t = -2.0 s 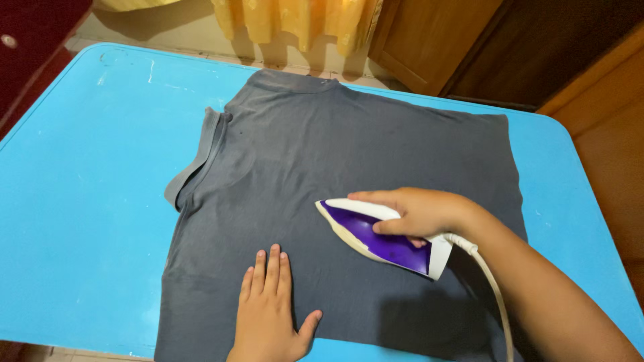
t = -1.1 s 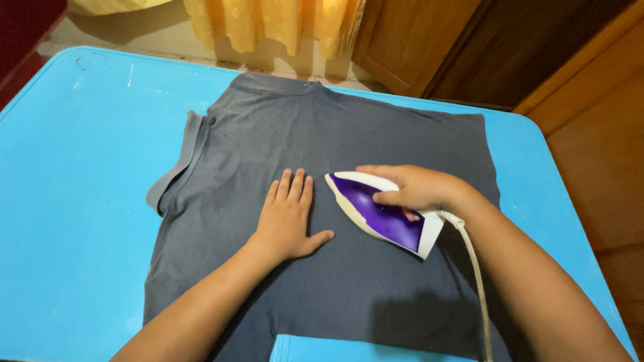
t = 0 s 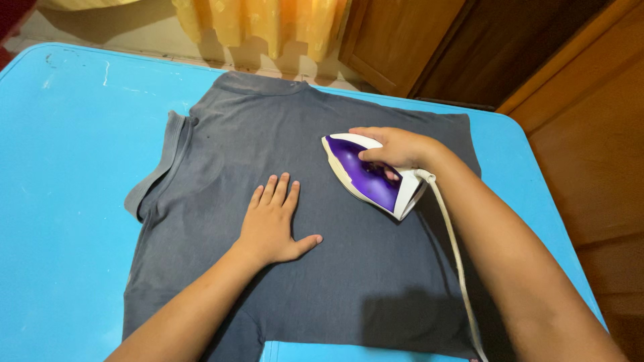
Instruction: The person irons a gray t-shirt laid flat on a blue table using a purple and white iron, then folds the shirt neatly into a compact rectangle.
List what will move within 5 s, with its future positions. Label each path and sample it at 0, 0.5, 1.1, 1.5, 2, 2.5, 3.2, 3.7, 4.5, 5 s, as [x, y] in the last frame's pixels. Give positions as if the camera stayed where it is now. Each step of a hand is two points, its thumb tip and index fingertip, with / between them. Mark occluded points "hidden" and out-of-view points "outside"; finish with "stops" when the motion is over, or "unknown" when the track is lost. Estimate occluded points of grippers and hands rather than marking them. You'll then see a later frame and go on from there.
purple and white iron: [370, 175] [365, 152] [365, 137] [365, 133] [361, 135] [339, 151] [338, 130] [338, 131] [341, 151] [347, 184]
right hand: [362, 158]/[350, 131] [355, 133]/[346, 110] [353, 117]/[341, 107] [354, 113]/[342, 96] [347, 112]/[337, 103] [327, 133]/[316, 113] [324, 107]/[313, 94] [324, 108]/[314, 92] [330, 135]/[315, 114] [340, 173]/[317, 150]

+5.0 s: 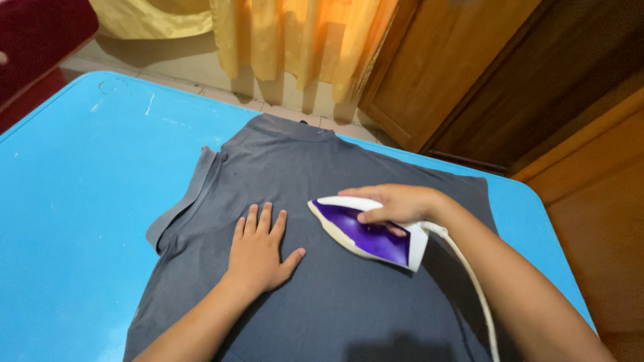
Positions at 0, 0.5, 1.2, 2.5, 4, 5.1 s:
purple and white iron: [367, 231] [359, 229] [359, 194] [357, 186] [305, 170] [290, 168]
left hand: [301, 251]/[280, 210] [300, 252]/[281, 209] [275, 226]/[243, 184] [236, 209]/[221, 186] [264, 225]/[248, 192] [268, 229]/[230, 186]
right hand: [363, 220]/[341, 194] [351, 217]/[334, 190] [347, 172]/[340, 152] [343, 163]/[335, 146] [289, 149]/[281, 131] [274, 148]/[266, 129]

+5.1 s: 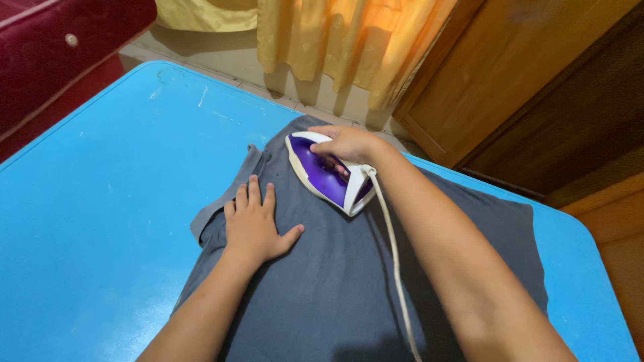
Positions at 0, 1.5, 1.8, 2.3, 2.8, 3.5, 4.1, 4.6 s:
purple and white iron: [326, 172] [335, 166] [334, 171] [332, 197] [323, 204] [326, 205] [325, 187] [332, 178]
left hand: [299, 231]/[267, 184] [303, 227]/[269, 182] [302, 227]/[269, 182] [276, 206]/[261, 178] [252, 201]/[249, 177] stops
right hand: [314, 151]/[306, 131] [322, 144]/[314, 126] [322, 150]/[312, 131] [321, 180]/[302, 159] [311, 192]/[290, 168] [313, 188]/[300, 164] [310, 165]/[304, 142] [321, 150]/[331, 153]

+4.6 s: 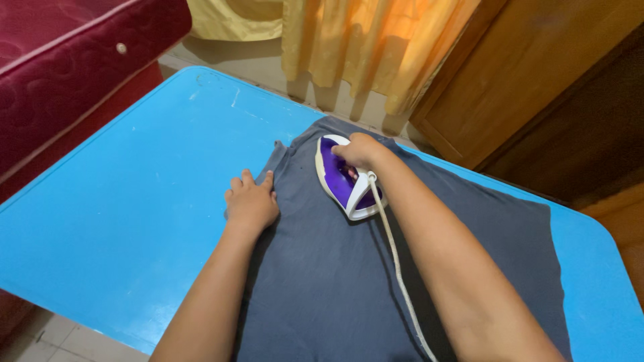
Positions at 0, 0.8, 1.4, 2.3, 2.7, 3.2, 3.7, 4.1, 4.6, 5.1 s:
purple and white iron: [345, 177] [364, 181] [377, 194] [309, 265] [304, 280] [294, 280] [298, 270] [298, 267] [297, 271] [297, 276]
left hand: [272, 195]/[269, 173] [269, 191]/[269, 171] [266, 239]/[269, 192] [245, 227]/[260, 197] [244, 225]/[260, 197] [243, 219]/[259, 198] stops
right hand: [335, 149]/[345, 153] [361, 163]/[371, 172] [372, 182]/[378, 179] [304, 237]/[305, 240] [293, 257]/[294, 263] [282, 257]/[285, 266] [290, 245]/[287, 251] [287, 238]/[287, 247] [286, 242]/[284, 252] [285, 247]/[285, 259]

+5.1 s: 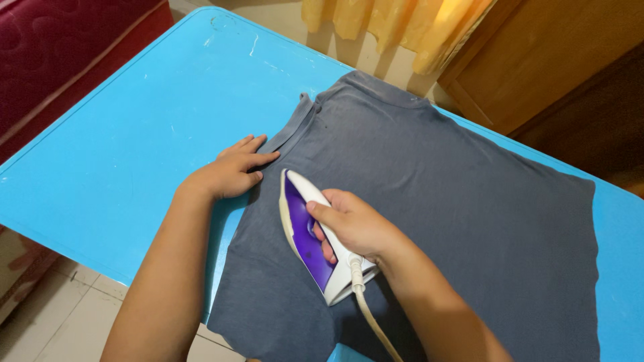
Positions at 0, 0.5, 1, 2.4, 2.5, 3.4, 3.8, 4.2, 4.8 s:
purple and white iron: [320, 235] [327, 235] [473, 248] outside outside outside stops
gray collared t-shirt: [396, 227] [396, 227] [396, 227] [396, 227] [396, 227] [402, 226] [413, 221] [450, 233] [450, 233]
left hand: [259, 177]/[277, 155] [258, 177]/[277, 155] [251, 184]/[271, 159] [294, 218]/[307, 188] [303, 220]/[317, 189] [348, 151]/[340, 118] [350, 143]/[352, 123] [328, 275]/[333, 225] [306, 311]/[306, 264]
right hand: [309, 205]/[308, 217] [323, 211]/[318, 216] [502, 270]/[489, 245] outside outside [504, 215]/[533, 200] [512, 214]/[542, 202] [488, 318]/[528, 288] outside

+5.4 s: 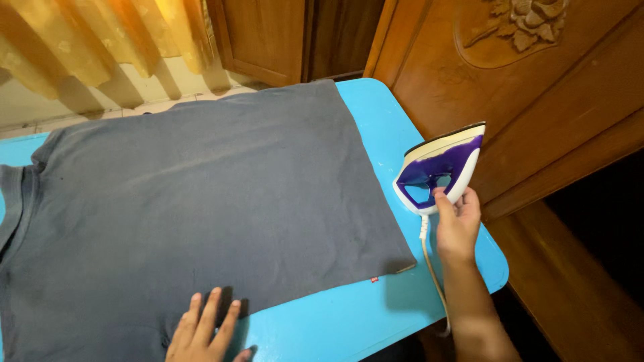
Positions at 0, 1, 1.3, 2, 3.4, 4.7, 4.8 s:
purple and white iron: [439, 171] [366, 224] [258, 245] [111, 276] [106, 311] [91, 336] [92, 337]
left hand: [250, 347]/[237, 300] [256, 313]/[253, 279] [138, 316]/[120, 281] outside/[20, 351] outside/[23, 354] outside/[15, 353] outside/[16, 352]
right hand: [438, 193]/[446, 184] [381, 224]/[385, 202] [275, 249]/[269, 217] [116, 288]/[100, 285] [112, 322]/[96, 321] outside/[93, 342] outside/[98, 342]

